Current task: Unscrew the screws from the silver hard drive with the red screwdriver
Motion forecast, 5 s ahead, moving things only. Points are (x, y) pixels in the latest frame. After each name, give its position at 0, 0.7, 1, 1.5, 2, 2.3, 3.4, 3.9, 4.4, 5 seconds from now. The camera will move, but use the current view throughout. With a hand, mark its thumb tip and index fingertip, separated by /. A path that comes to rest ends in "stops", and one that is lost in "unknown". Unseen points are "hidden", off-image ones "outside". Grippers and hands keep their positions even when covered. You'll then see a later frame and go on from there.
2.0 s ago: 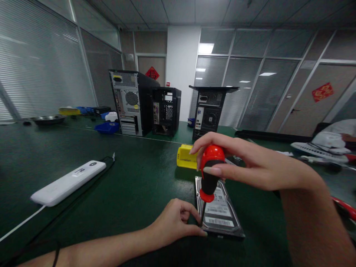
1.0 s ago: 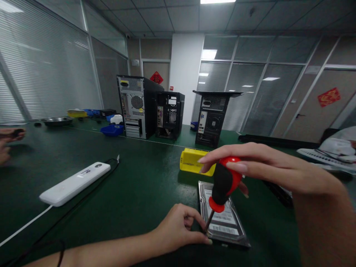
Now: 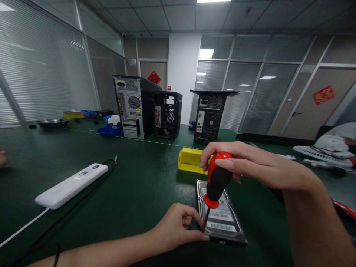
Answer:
red and black screwdriver: hidden hidden hidden (242, 167) (226, 172) (220, 174) stops
left hand: (211, 243)/(204, 232) (210, 243)/(203, 231) (210, 244)/(203, 232) (210, 243)/(205, 234) (211, 243)/(205, 232) (211, 247)/(205, 231) (207, 251)/(205, 232) stops
right hand: (213, 164)/(202, 172) (215, 177)/(192, 154) (203, 179)/(197, 162) (230, 141)/(232, 145) unknown

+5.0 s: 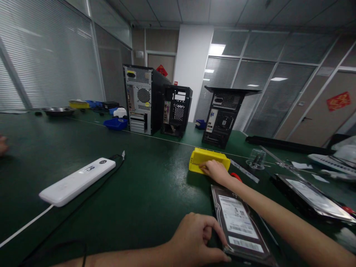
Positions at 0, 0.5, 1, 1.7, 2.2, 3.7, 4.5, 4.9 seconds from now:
silver hard drive: (238, 222) (238, 222) (238, 222) (238, 222) (238, 222) (239, 222) (211, 227) (207, 220)
left hand: outside/(227, 247) outside/(227, 247) outside/(227, 248) outside/(227, 248) outside/(226, 247) (218, 196)/(207, 177) (218, 186)/(217, 195) (220, 196)/(222, 195)
right hand: (202, 170)/(201, 165) (201, 171)/(200, 166) (244, 188)/(235, 185) (247, 198)/(239, 190) (246, 198)/(239, 190) (259, 262)/(250, 208) outside/(216, 210) (241, 184)/(242, 177)

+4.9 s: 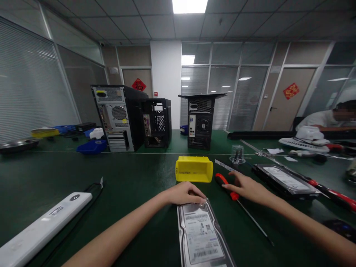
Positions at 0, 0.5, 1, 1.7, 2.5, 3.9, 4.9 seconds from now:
red and black screwdriver: (236, 198) (231, 151) (215, 161) (216, 164) (211, 163) stops
right hand: (225, 184)/(227, 177) (224, 147)/(223, 141) (216, 157)/(215, 153) (217, 158)/(217, 154) (209, 159)/(207, 148) (206, 156)/(210, 145) (214, 143)/(207, 141)

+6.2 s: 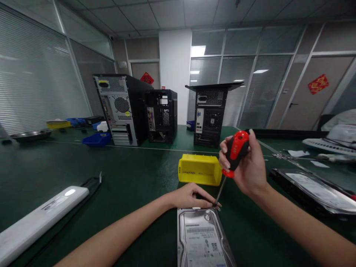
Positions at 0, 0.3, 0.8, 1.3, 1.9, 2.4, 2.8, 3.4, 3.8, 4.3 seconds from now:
red and black screwdriver: (230, 169) (228, 168) (227, 167) (223, 166) (224, 165) (223, 166) stops
right hand: (252, 129)/(229, 143) (245, 131)/(228, 148) (240, 133)/(226, 143) (224, 140)/(222, 145) (224, 141)/(222, 143) (227, 140)/(225, 140) (234, 137)/(221, 138) (238, 136)/(221, 137) (231, 139)/(220, 144) (231, 137)/(223, 150)

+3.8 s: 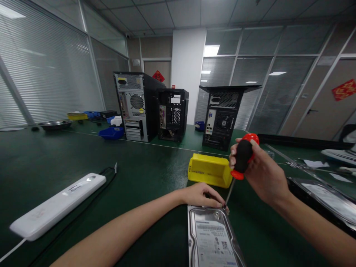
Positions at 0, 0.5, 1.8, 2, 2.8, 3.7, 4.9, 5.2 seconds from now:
red and black screwdriver: (239, 171) (241, 171) (234, 169) (236, 169) (245, 171) (245, 175) (254, 175) (251, 175)
right hand: (251, 143)/(237, 147) (251, 141)/(240, 153) (238, 145)/(233, 134) (237, 148)/(241, 130) (242, 138)/(251, 142) (257, 129)/(250, 144) (253, 140)/(265, 141) (250, 140)/(260, 140)

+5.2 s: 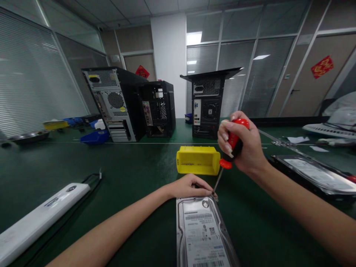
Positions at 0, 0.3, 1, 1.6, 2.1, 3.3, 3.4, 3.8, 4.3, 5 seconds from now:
red and black screwdriver: (227, 159) (224, 159) (222, 156) (218, 156) (217, 157) (216, 157) (217, 157) stops
right hand: (223, 124)/(234, 122) (218, 124)/(229, 124) (221, 118)/(220, 127) (218, 122)/(216, 124) (215, 125)/(214, 126) (222, 123)/(212, 127) (220, 123)/(213, 126) (221, 120)/(216, 126) (212, 126)/(217, 128) (220, 120)/(219, 127)

